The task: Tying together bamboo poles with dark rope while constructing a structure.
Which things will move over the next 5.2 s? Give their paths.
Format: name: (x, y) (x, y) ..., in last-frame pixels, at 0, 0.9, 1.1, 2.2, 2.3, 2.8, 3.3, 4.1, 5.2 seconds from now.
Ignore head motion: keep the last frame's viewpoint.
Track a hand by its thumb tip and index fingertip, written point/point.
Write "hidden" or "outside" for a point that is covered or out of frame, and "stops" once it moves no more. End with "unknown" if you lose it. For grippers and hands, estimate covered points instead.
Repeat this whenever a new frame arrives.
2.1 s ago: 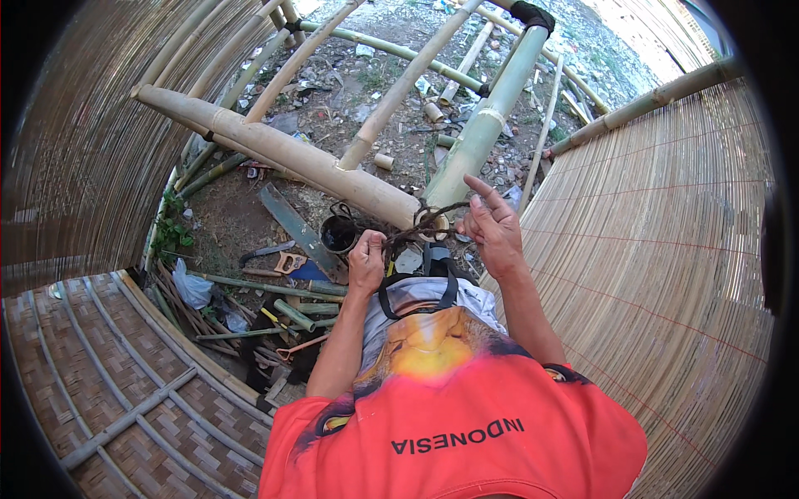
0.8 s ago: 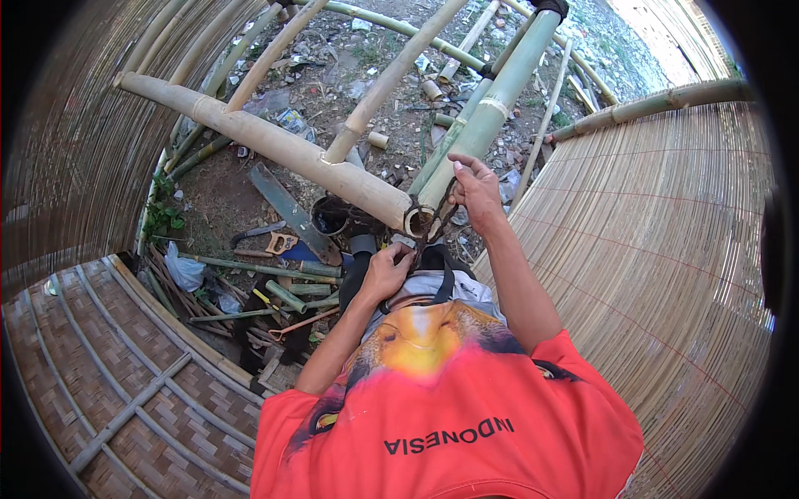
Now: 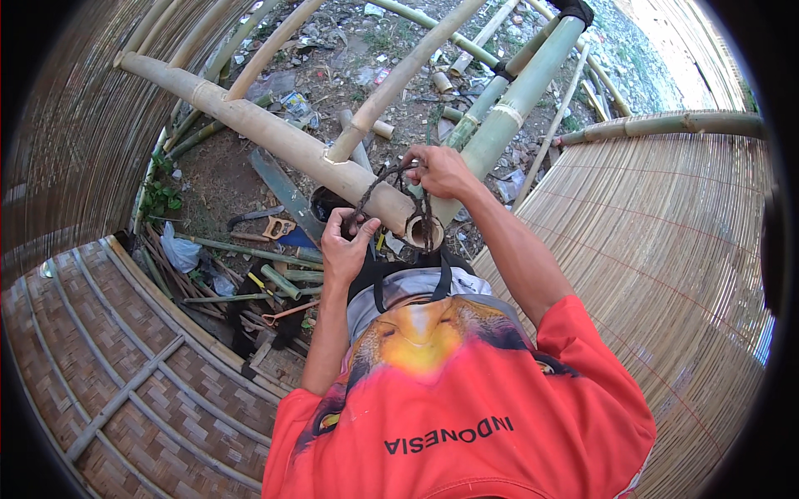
dark rope length: (381, 181) (382, 179) (380, 177) (444, 256) (442, 265) (404, 219) (408, 243) (414, 269) (396, 292)
left hand: (375, 219)/(359, 217) (423, 197)/(410, 191) (421, 194)/(409, 191) (415, 253)/(420, 260) (419, 259)/(422, 265) (364, 241)/(372, 245) (395, 240)/(405, 245) (397, 235)/(399, 232) (395, 236)/(395, 225)
right hand: (411, 173)/(411, 164) (408, 179)/(404, 174) (410, 174)/(407, 171) (475, 264)/(482, 258) (475, 274)/(481, 267) (428, 217)/(435, 209) (422, 245)/(423, 199) (430, 298)/(432, 257) (413, 346)/(399, 306)

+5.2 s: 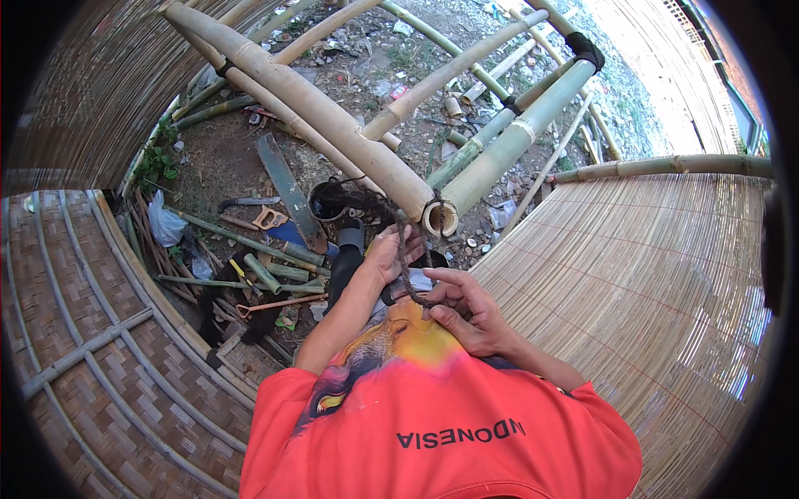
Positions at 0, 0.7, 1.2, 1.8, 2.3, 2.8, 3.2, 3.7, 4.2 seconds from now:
dark rope length: (407, 272) (397, 267) (429, 268) (379, 273) (368, 285) (366, 280) (378, 256) (420, 253) (437, 231)
yellow-handled claw hammer: hidden (368, 248) (368, 248) (368, 248) (368, 248) (376, 267) (404, 303) (424, 247) (406, 203)
left hand: (405, 225)/(405, 217) (414, 227)/(416, 223) (413, 237)/(417, 229) (404, 226)/(406, 221) (406, 224)/(407, 221) (407, 216)/(408, 214) (411, 204)/(410, 200) (420, 202)/(420, 196) (417, 192)/(423, 192)
right hand: (433, 313)/(426, 268) (405, 316)/(388, 289) (407, 280)/(387, 243) (401, 303)/(405, 301) (377, 248)/(371, 241) (388, 271)/(392, 271) (421, 318)/(427, 312) (461, 268)/(427, 244) (465, 219)/(426, 203)

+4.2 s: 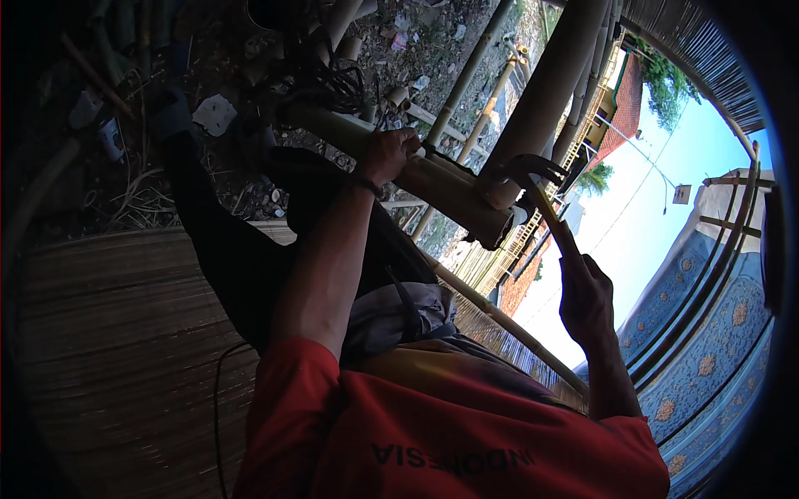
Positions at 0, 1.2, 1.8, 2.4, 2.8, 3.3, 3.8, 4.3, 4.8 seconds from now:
dark rope length: (370, 187) (446, 144) (449, 148) (449, 145) (447, 147) (447, 145) (445, 149) (348, 222) (404, 309)
yellow-handled claw hammer: (539, 200) (548, 182) (570, 195) (574, 216) (527, 185) (574, 181) (608, 140) (608, 219) (469, 289)
left hand: (418, 141)/(414, 146) (419, 134)/(417, 118) (414, 135)/(417, 135) (421, 138)/(418, 122) (423, 138)/(421, 125) (414, 131)/(414, 128) (410, 138)/(414, 134) (440, 154)/(434, 151) (479, 226)/(458, 229)
right hand: (566, 276)/(562, 232) (594, 239)/(573, 204) (594, 240)/(585, 214) (582, 251)/(572, 229) (582, 237)/(562, 212) (588, 238)/(573, 200) (607, 208)/(621, 165) (581, 248)/(598, 222) (446, 302)/(437, 296)

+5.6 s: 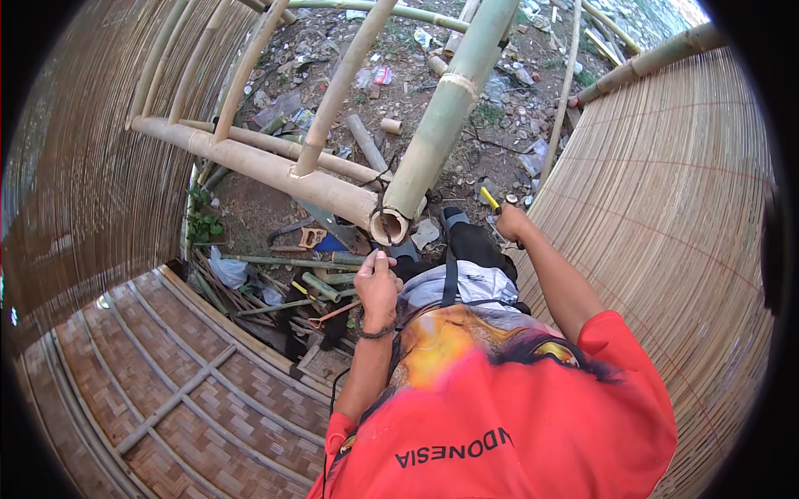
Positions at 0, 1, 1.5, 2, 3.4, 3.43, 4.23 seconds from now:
dark rope length: (377, 332) (377, 326) (367, 326) (351, 323) (379, 280) stops
yellow-handled claw hammer: (491, 200) (490, 169) (495, 174) (487, 212) (407, 211) (407, 211) hidden
left hand: (380, 251)/(392, 259) (382, 249)/(392, 252) (376, 252)/(385, 254) (369, 258)/(374, 250) (382, 230)/(363, 216) (380, 228)/(361, 215) (387, 282)/(377, 270)
right hand: (493, 220)/(503, 213) (498, 185)/(503, 176) (504, 195)/(504, 188) (503, 212)/(501, 212) (397, 278)/(401, 255) (386, 289)/(388, 265) (401, 278)/(405, 272)

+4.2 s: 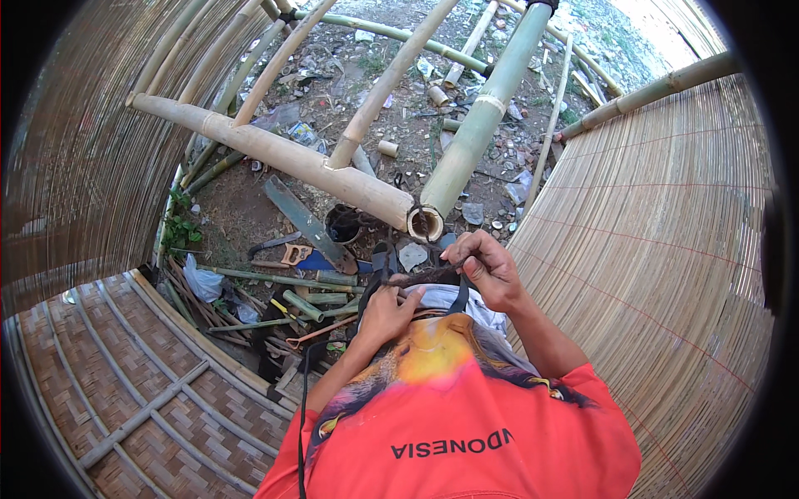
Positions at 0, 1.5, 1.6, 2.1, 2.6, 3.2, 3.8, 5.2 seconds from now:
dark rope length: (418, 276) (425, 243) (425, 244) (431, 234) (429, 238) (419, 238) (425, 244) (430, 235)
left hand: (415, 282)/(400, 273) (395, 237)/(400, 228) (397, 237)/(402, 228) (400, 235)/(405, 228) (401, 233)/(404, 225) (398, 234)/(391, 226) (432, 269)/(427, 252) (406, 238)/(396, 226)
right hand: (462, 262)/(460, 259) (449, 267)/(462, 260) (450, 263)/(463, 259) (456, 238)/(464, 238) (442, 257)/(448, 258) (437, 251)/(443, 254) (433, 248)/(435, 245) (460, 245)/(465, 240)

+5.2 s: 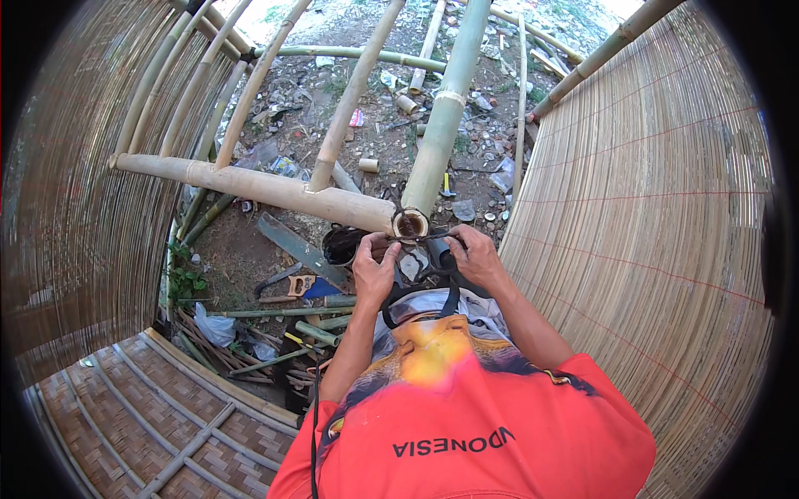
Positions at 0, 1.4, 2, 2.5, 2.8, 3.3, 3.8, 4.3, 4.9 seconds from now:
dark rope length: (418, 238) (404, 218) (407, 213) (400, 216) (403, 218) (406, 220) (411, 215) (414, 215) (410, 237)
left hand: (396, 246)/(384, 236) (388, 208)/(385, 206) (365, 221)/(357, 220) (387, 231)/(382, 230) (386, 237)/(379, 232) (395, 239)/(388, 239) (401, 225)/(399, 244) (411, 217)/(392, 227) (392, 228)/(392, 228)
right hand: (449, 241)/(452, 236) (435, 205)/(429, 211) outside outside (355, 345)/(294, 332) (431, 213)/(427, 211) (429, 219)/(425, 216) (425, 220)/(420, 223) (426, 218)/(419, 214)

